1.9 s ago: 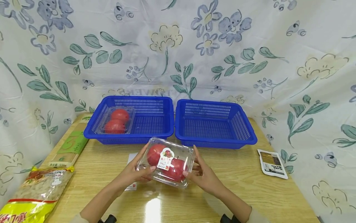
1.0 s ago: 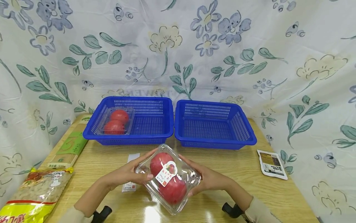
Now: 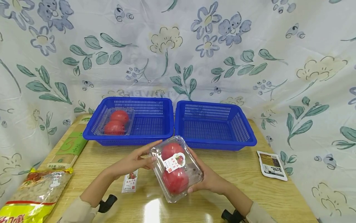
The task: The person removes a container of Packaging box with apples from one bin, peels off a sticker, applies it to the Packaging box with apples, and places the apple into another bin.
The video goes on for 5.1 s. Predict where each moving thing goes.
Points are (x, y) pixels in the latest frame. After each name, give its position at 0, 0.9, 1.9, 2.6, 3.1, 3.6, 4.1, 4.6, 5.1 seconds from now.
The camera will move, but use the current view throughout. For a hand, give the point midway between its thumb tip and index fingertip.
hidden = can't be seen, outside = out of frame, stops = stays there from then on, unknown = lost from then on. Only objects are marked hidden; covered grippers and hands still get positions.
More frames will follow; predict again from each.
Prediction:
clear plastic box of red fruit: (175, 168) (200, 116) (198, 117) (195, 122) stops
left hand: (153, 148) (173, 134) (182, 131) (182, 132) (182, 132) (182, 131) (182, 132) (176, 135) (113, 121)
right hand: (185, 168) (206, 117) (202, 118) (198, 121) (198, 122) (198, 124) (198, 125) (199, 120) (189, 111)

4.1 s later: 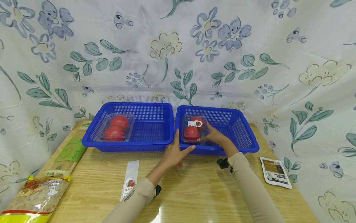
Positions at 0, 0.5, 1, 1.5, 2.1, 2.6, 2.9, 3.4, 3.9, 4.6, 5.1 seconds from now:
left hand: (182, 137) (176, 140) (112, 127) (89, 131) (92, 134) stops
right hand: (199, 130) (199, 125) (189, 116) (161, 118) (143, 125) (128, 127) (122, 131) (121, 132) (121, 127) (119, 124) (119, 124)

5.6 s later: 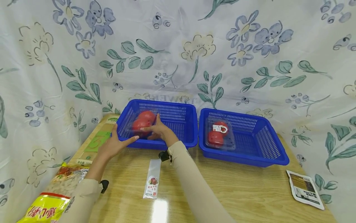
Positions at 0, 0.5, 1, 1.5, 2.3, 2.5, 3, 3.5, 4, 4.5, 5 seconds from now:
clear plastic box of red fruit: (143, 123) (145, 118) (149, 115) (160, 124) (184, 167) (189, 176) (193, 186) (191, 180) (193, 177) (194, 181) (194, 182)
right hand: (147, 122) (150, 119) (157, 117) (170, 125) (196, 161) (202, 167) (205, 175) (209, 166) (212, 167) (208, 183) (207, 183)

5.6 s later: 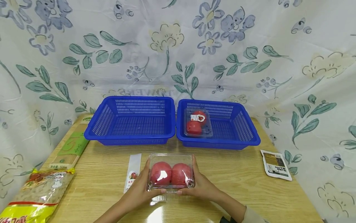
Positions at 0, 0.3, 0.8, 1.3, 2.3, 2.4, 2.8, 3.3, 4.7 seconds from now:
printed fruit sticker: (132, 178) (132, 178) (132, 178) (132, 178) (129, 180) (129, 180) (124, 170) (135, 167) (169, 168)
white backing paper strip: (133, 171) (133, 171) (133, 171) (133, 171) (130, 175) (130, 175) (122, 161) (130, 159) (168, 156)
left hand: (154, 173) (153, 173) (128, 156) (128, 161) (132, 167) (130, 167) (125, 161) (132, 157) (162, 182)
right hand: (184, 172) (183, 172) (183, 172) (183, 172) (183, 173) (183, 173) (184, 172) (178, 165) (164, 174)

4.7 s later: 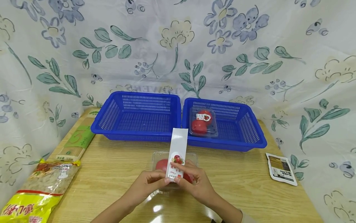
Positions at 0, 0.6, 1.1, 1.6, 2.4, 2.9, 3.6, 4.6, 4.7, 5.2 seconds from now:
printed fruit sticker: (176, 166) (174, 169) (172, 169) (174, 161) (181, 157) (179, 160) (176, 162) stops
white backing paper strip: (177, 154) (172, 157) (168, 156) (164, 155) (138, 166) (137, 165) (139, 159) stops
left hand: (167, 180) (169, 182) (169, 183) (157, 177) (133, 182) (132, 184) (157, 162) (169, 155) (169, 155) (169, 157)
right hand: (170, 172) (165, 176) (164, 176) (172, 162) (179, 166) (177, 168) (173, 169) (178, 163) (177, 166) (174, 172)

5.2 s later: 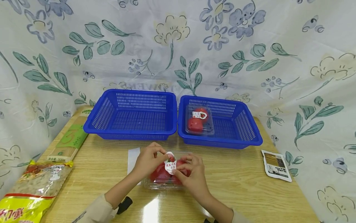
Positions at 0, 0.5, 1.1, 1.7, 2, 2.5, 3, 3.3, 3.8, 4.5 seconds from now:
left hand: (165, 157) (166, 159) (166, 160) (166, 161) (166, 159) (165, 164) (167, 167) (166, 165) (166, 164) (161, 161)
right hand: (170, 172) (170, 173) (170, 174) (171, 174) (171, 175) (169, 167) (169, 168) (170, 167) (171, 173) (179, 169)

